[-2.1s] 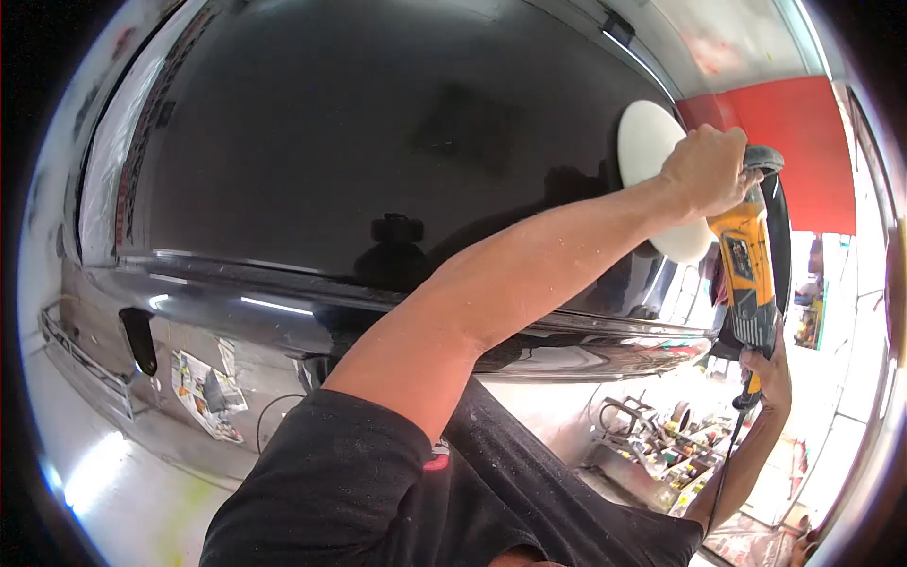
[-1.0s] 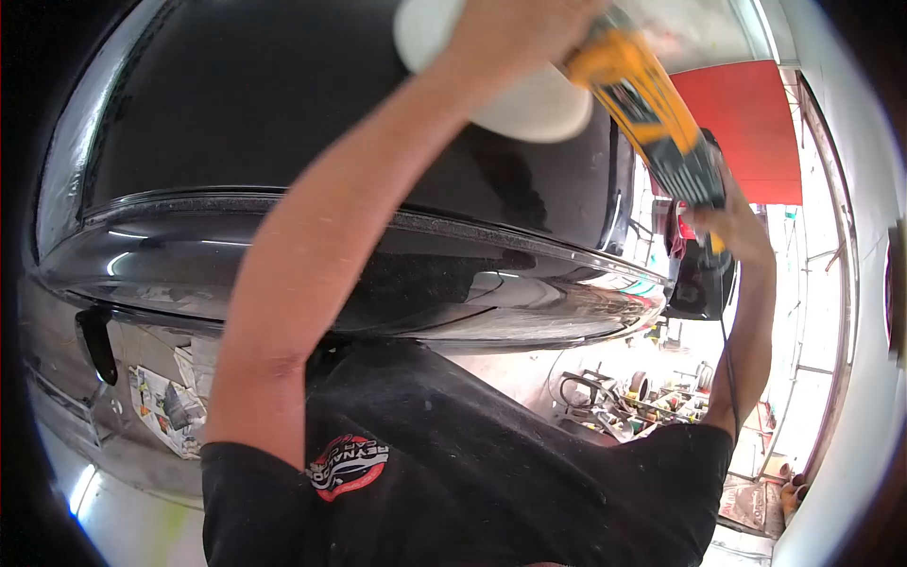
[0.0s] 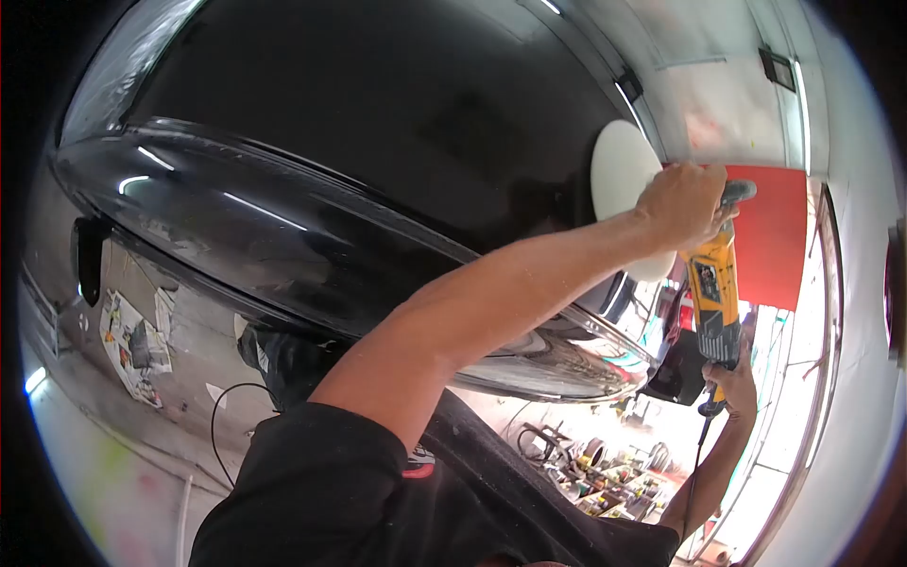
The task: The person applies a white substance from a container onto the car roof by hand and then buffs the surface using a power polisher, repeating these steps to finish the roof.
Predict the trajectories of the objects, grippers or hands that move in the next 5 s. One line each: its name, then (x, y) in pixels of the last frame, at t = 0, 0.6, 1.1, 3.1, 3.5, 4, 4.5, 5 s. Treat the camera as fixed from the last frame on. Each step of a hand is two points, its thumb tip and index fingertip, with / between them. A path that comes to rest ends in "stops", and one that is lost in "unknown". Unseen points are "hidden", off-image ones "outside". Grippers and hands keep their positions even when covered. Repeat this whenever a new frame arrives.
yellow power polisher with white pad: (706, 258) outside hidden hidden (705, 133) (639, 8) outside (712, 275)
left hand: (730, 217)/(706, 196) outside unknown
right hand: (706, 373)/(727, 325) (699, 100)/(692, 48) unknown

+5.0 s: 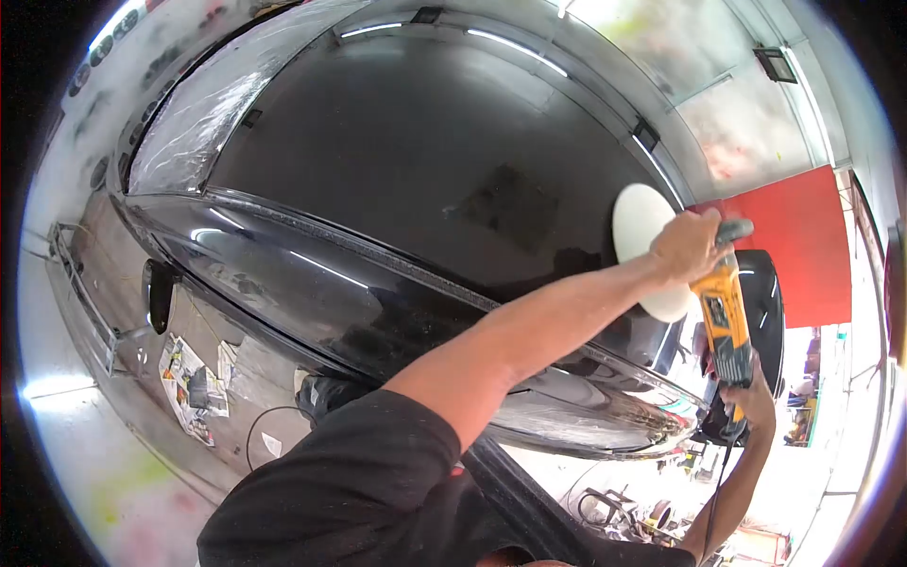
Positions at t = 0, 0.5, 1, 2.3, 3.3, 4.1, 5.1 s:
yellow power polisher with white pad: (716, 291) (650, 172) (701, 231) (686, 152) (687, 150) (563, 36) (639, 89)
left hand: (728, 247)/(709, 231) (634, 111)/(599, 107) (701, 175)/(674, 165) (675, 101)/(655, 99) (674, 97)/(652, 95) outside (621, 39)/(588, 30)
right hand: (728, 393)/(740, 344) (724, 303)/(731, 236) (738, 351)/(748, 294) (739, 244)/(739, 202) (738, 241)/(739, 197) (641, 107)/(644, 73) (693, 177)/(694, 136)

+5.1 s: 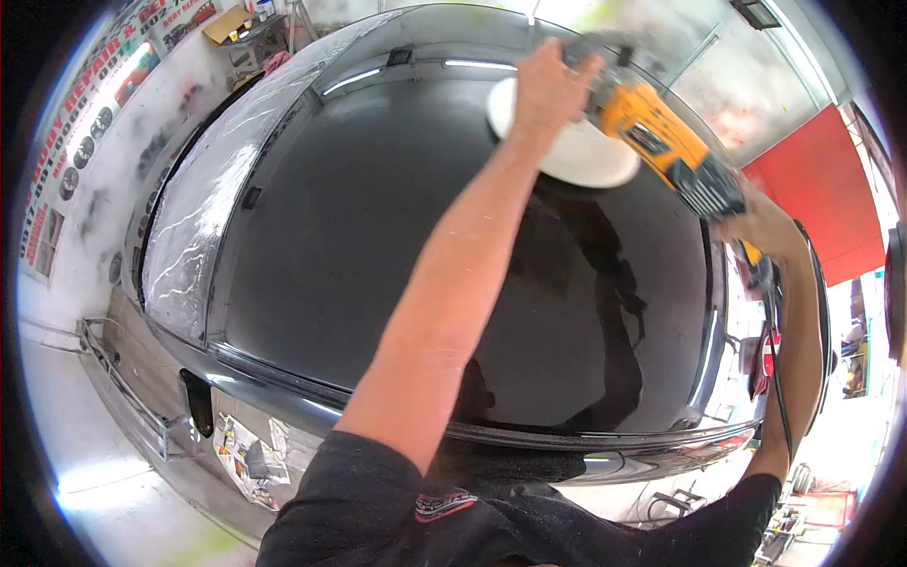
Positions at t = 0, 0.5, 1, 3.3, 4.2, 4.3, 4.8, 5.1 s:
yellow power polisher with white pad: (641, 125) (682, 161) (713, 193) (669, 174) (772, 311) (763, 293) (450, 136) (507, 171)

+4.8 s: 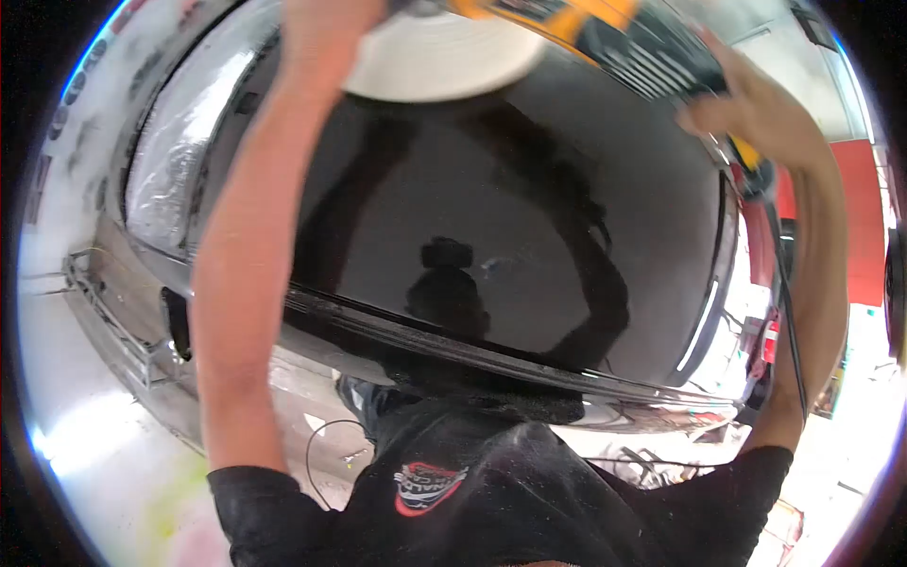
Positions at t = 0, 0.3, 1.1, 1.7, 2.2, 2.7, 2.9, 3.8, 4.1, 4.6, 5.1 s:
yellow power polisher with white pad: (539, 17) (604, 69) (791, 328) outside outside outside outside (686, 155) (789, 349) (756, 242) (225, 66)
left hand: outside outside (817, 301)/(803, 277) outside outside outside outside (552, 33)/(494, 9) (810, 304)/(788, 285) (712, 111)/(659, 83) (138, 76)/(156, 80)
right hand: (700, 117)/(691, 30) (683, 116)/(686, 36) (777, 430)/(797, 389) (751, 80)/(729, 19) outside outside outside (791, 339)/(811, 211) (777, 449)/(805, 382) (792, 409)/(826, 303) (546, 162)/outside

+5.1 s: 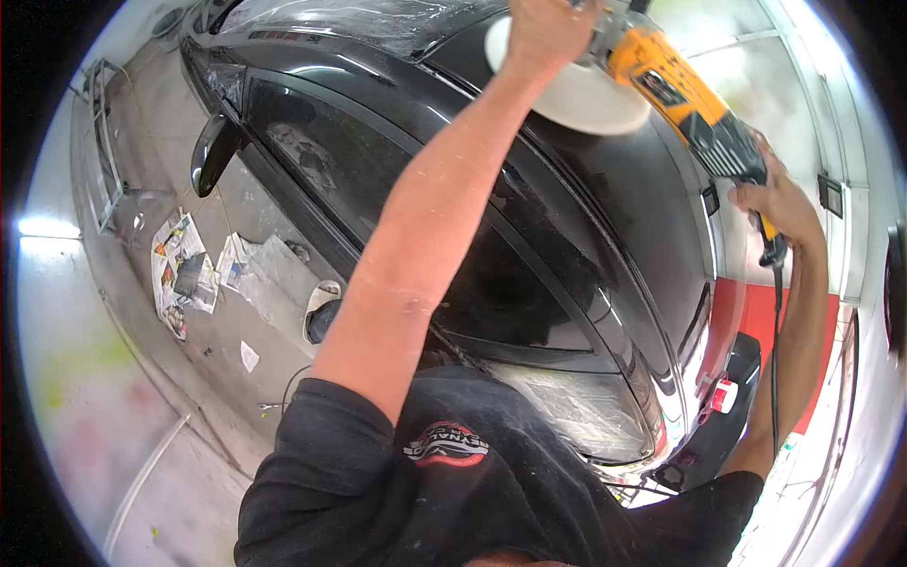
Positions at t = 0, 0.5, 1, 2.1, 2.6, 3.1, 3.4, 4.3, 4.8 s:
yellow power polisher with white pad: (652, 74) (692, 152) (744, 309) (676, 60) (717, 153) (750, 284) (722, 195) (652, 58) (642, 13)
left hand: outside (676, 82)/(650, 70) (758, 265)/(741, 250) outside (705, 85)/(678, 77) (756, 235)/(738, 219) (700, 132)/(676, 116) outside outside
right hand: (736, 197)/(739, 128) (742, 286)/(761, 224) (746, 416)/(768, 369) (750, 184)/(760, 137) (762, 279)/(775, 223) (758, 399)/(776, 343) (759, 340)/(779, 271) (742, 211)/(740, 134) (717, 115)/(719, 87)

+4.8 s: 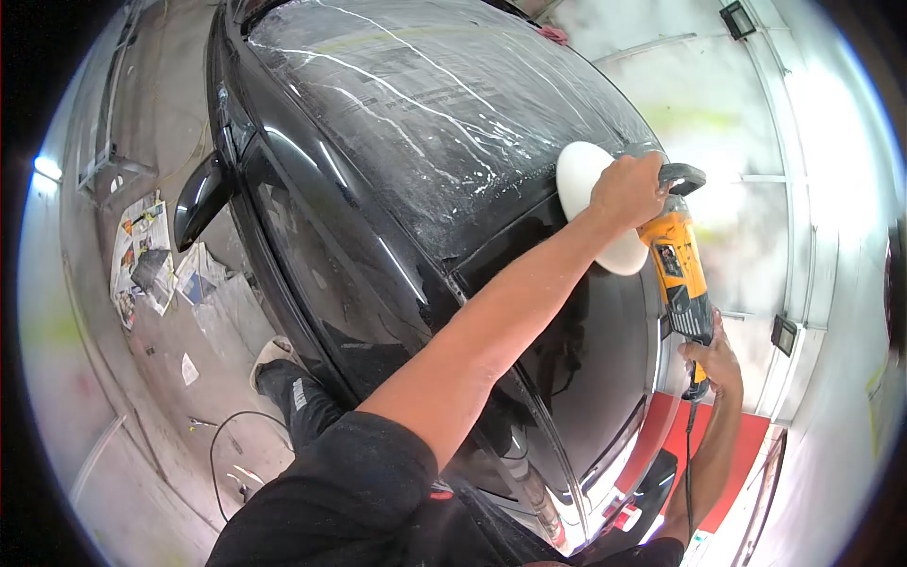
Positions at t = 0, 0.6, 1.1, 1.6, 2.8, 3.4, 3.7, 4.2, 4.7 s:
yellow power polisher with white pad: (669, 241) (671, 275) (669, 407) (638, 392) (630, 444) (584, 326) (629, 402) (627, 325) (641, 235)
left hand: (669, 185)/(651, 176) (674, 221)/(658, 211) (684, 371)/(670, 358) (632, 355)/(614, 341) (638, 440)/(625, 426) (582, 285)/(548, 265) (638, 383)/(632, 344) (621, 281)/(610, 248) (646, 170)/(630, 150)
right hand: (685, 355)/(702, 311) (679, 383)/(705, 344) (656, 492)/(682, 448) (649, 494)/(685, 433) (621, 522)/(646, 472) (617, 447)/(645, 374) (627, 499)/(659, 440) (644, 456)/(668, 391) (661, 359)/(682, 311)

